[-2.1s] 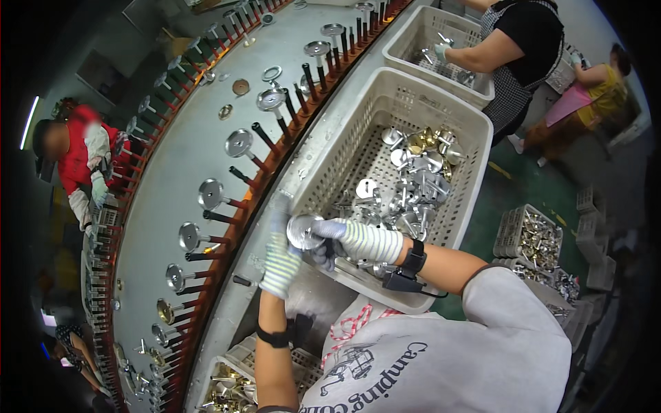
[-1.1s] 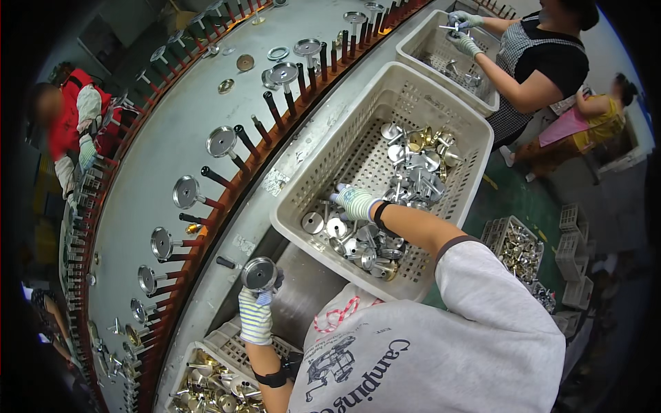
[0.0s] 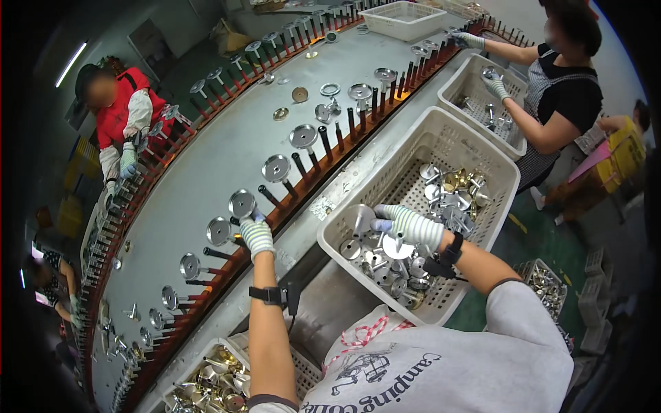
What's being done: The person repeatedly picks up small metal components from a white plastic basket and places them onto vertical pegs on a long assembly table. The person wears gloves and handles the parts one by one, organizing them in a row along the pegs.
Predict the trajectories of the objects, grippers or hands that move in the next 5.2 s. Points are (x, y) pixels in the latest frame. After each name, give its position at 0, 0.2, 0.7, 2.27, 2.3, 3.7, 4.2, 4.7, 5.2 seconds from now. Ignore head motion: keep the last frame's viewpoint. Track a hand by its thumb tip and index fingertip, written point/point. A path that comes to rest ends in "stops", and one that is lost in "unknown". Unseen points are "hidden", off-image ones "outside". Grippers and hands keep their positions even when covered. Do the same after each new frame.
silver stemmed metal disc: (242, 203) (194, 270) (194, 270) (194, 270) (194, 270) hidden hidden hidden hidden
silver stemmed metal disc: (358, 219) (355, 208) (341, 234) (260, 186) (260, 186) (260, 186) (260, 186) (260, 186) hidden
silver stemmed metal disc: hidden hidden hidden (312, 155) (308, 153) (278, 220) stops
silver stemmed metal disc: hidden hidden hidden hidden hidden (340, 188) (323, 146) (221, 241) (221, 241)
silver stemmed metal disc: hidden hidden hidden (405, 214) (407, 213) (391, 217) (390, 209) (391, 208) (327, 249)
left hand: (255, 206)/(249, 205) (279, 221)/(261, 212) (328, 244)/(319, 235) (332, 177)/(327, 165) (325, 165)/(317, 152) (315, 217)/(326, 213) (315, 162)/(314, 156) (328, 197)/(316, 177) (327, 263)/(321, 259)
right hand: (375, 224)/(371, 218) (370, 221)/(357, 220) (355, 247)/(350, 247) (397, 199)/(378, 200) (398, 199)/(378, 199) (394, 192)/(378, 196) (395, 194)/(383, 193) (397, 190)/(383, 193) (364, 240)/(362, 230)

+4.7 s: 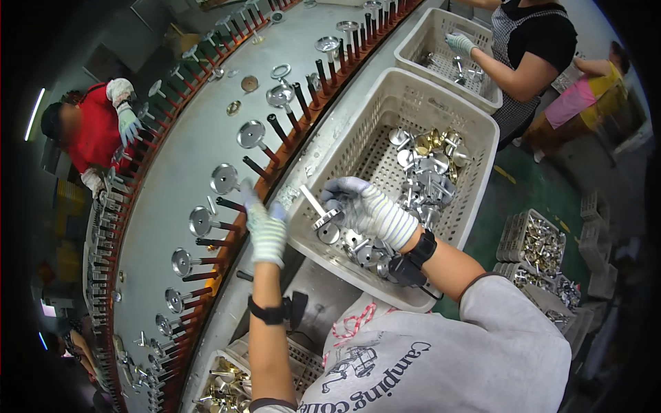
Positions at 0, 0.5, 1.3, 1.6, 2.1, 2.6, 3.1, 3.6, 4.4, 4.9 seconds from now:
silver stemmed metal disc: (326, 218) (283, 261) (252, 281) (213, 221) (205, 202) (185, 242) (185, 242) (185, 242) (185, 242) hidden
silver stemmed metal disc: hidden hidden hidden hidden (323, 221) (322, 226) (299, 236) (252, 225) (182, 250) (164, 280)
gold stemmed metal disc: hidden hidden hidden hidden (304, 222) (307, 210) (290, 209) (283, 211) (284, 224) (272, 236)
silver stemmed metal disc: hidden hidden hidden (320, 211) (314, 188) (332, 182) (317, 190) (314, 198) (311, 199) (295, 230)
left hand: (277, 202)/(260, 184) (292, 272)/(287, 268) (274, 277)/(267, 264) (237, 212)/(235, 200) (232, 203)/(224, 203) (320, 240)/(296, 223) (319, 234)/(285, 211) (274, 229)/(265, 218) (195, 243)/(195, 245) (282, 238)/(302, 217)
right hand: (345, 182)/(331, 188) (329, 237)/(326, 225) (352, 253)/(342, 252) (345, 227)/(334, 222) (338, 202)/(327, 192) (333, 209)/(326, 200) (326, 214)/(314, 206) (324, 221)/(313, 211) (328, 215)/(317, 204) (314, 249)/(302, 239)

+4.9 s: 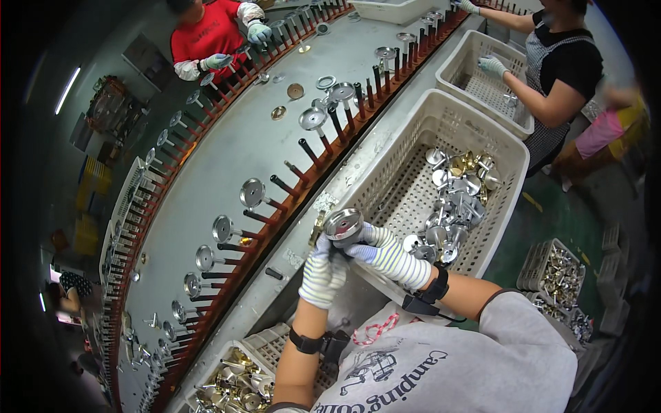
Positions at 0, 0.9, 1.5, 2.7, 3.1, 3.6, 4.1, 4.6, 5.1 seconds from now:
gold stemmed metal disc: (318, 229) (163, 316) (163, 316) (163, 316) (163, 316) (163, 316) (163, 316) hidden hidden
silver stemmed metal disc: (343, 224) (429, 196) (310, 277) (232, 221) (178, 296) (178, 296) (178, 296) (178, 296) hidden
silver stemmed metal disc: hidden hidden hidden hidden (347, 235) (330, 250) (348, 227) (330, 217) (306, 196)
silver stemmed metal disc: hidden hidden hidden hidden hidden (350, 276) (364, 263) (346, 244) (357, 217)
gold stemmed metal disc: hidden hidden hidden hidden (395, 218) (391, 239) (409, 225) (377, 227) (388, 215)
left hand: (325, 232)/(344, 217) (310, 228)/(301, 215) (310, 268)/(321, 259) (255, 223)/(252, 224) (279, 244)/(267, 236) (310, 256)/(306, 242) (265, 219)/(263, 210) (270, 228)/(265, 223) (308, 213)/(313, 203)
right hand: (353, 246)/(342, 236) (360, 240)/(347, 227) (417, 228)/(407, 209) (417, 250)/(411, 249) (387, 214)/(364, 209) (359, 258)/(348, 230) (391, 215)/(368, 208) (381, 208)/(353, 207) (402, 198)/(363, 192)

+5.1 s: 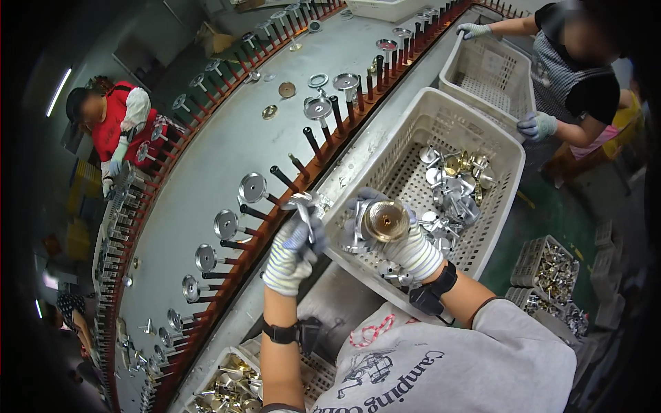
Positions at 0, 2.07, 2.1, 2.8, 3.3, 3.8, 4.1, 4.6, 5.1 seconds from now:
silver stemmed metal disc: (302, 203) (238, 207) (238, 207) (238, 207) (238, 207) (238, 207) hidden hidden hidden
silver stemmed metal disc: (357, 227) (264, 159) (268, 156) (196, 286) stops
gold stemmed metal disc: (386, 221) (386, 203) (388, 200) (361, 217) (335, 229) (250, 177) (251, 193) (226, 230) (226, 230)
silver stemmed metal disc: hidden hidden hidden (373, 196) (348, 219) (381, 199) (384, 194) (296, 249) (279, 270)
left hand: (303, 221)/(308, 209) (271, 165)/(268, 164) (270, 167)/(266, 166) (327, 241)/(331, 237) (339, 234)/(346, 226) (267, 178)/(255, 174) (269, 196)/(260, 196) (312, 259)/(314, 248) (293, 277)/(293, 262)
right hand: (401, 204)/(360, 197) (392, 193)/(372, 195) (392, 193)/(372, 195) (377, 205)/(374, 191) (352, 245)/(357, 237) (383, 207)/(386, 198) (381, 203)/(384, 194) (367, 228)/(359, 206) (385, 260)/(376, 253)

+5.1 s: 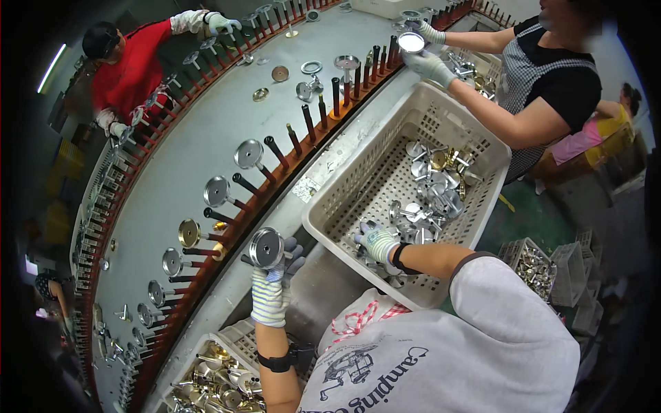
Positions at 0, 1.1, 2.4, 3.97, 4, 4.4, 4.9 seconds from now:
silver stemmed metal disc: (266, 248) (216, 188) (216, 188) hidden hidden hidden hidden
silver stemmed metal disc: hidden (342, 257) (173, 260) (173, 260) (173, 260) (173, 260) hidden
silver stemmed metal disc: hidden (371, 245) (311, 230) (217, 191) stops
silver stemmed metal disc: hidden hidden (338, 233) (295, 221) (285, 214) (248, 142) (216, 178)
silver stemmed metal disc: hidden hidden hidden (335, 212) (337, 210) (335, 216) (301, 259)
left hand: (281, 255)/(281, 240) (268, 208)/(239, 188) (320, 257)/(297, 217) (309, 242)/(297, 222) (299, 232)/(287, 214) (260, 148)/(256, 147) (237, 182)/(235, 182)
right hand: (370, 247)/(361, 240) (356, 231)/(338, 235) (338, 223)/(320, 226) (342, 210)/(330, 200) (343, 208)/(332, 198) (345, 207)/(332, 199) (326, 233)/(312, 227)

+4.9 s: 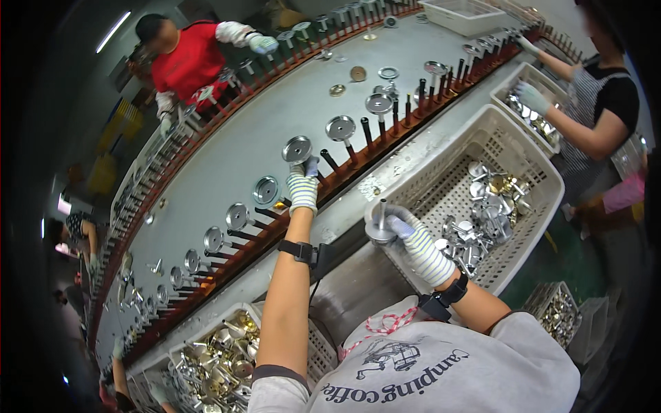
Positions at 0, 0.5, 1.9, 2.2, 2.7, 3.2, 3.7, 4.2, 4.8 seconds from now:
silver stemmed metal disc: (297, 150) (195, 252) (195, 252) (195, 252) (195, 252) hidden hidden hidden hidden
silver stemmed metal disc: (381, 227) (378, 250) (269, 238) (275, 182) (253, 200) (231, 218) (231, 218) (231, 218) hidden
silver stemmed metal disc: hidden hidden hidden hidden (352, 236) (364, 230) (356, 243) (222, 220) (237, 213)
silver stemmed metal disc: hidden hidden hidden hidden (374, 235) (365, 235) (357, 236) (360, 243) (364, 229)
silver stemmed metal disc: hidden hidden hidden (430, 226) (382, 207) (378, 217) (384, 214) (382, 214) (390, 208)
left hand: (313, 159)/(311, 158) (370, 234)/(369, 206) (307, 235)/(308, 223) (294, 191)/(291, 188) (277, 208)/(271, 206) (356, 233)/(351, 212) (329, 242)/(328, 238) (239, 220)/(235, 217) (313, 238)/(321, 240)
right hand: (396, 217)/(383, 210) (402, 232)/(387, 230) (443, 261)/(439, 256) (432, 227)/(428, 219) (394, 218)/(382, 207) (377, 232)/(370, 214) (389, 226)/(380, 216) (390, 225)/(379, 216) (401, 224)/(384, 210)

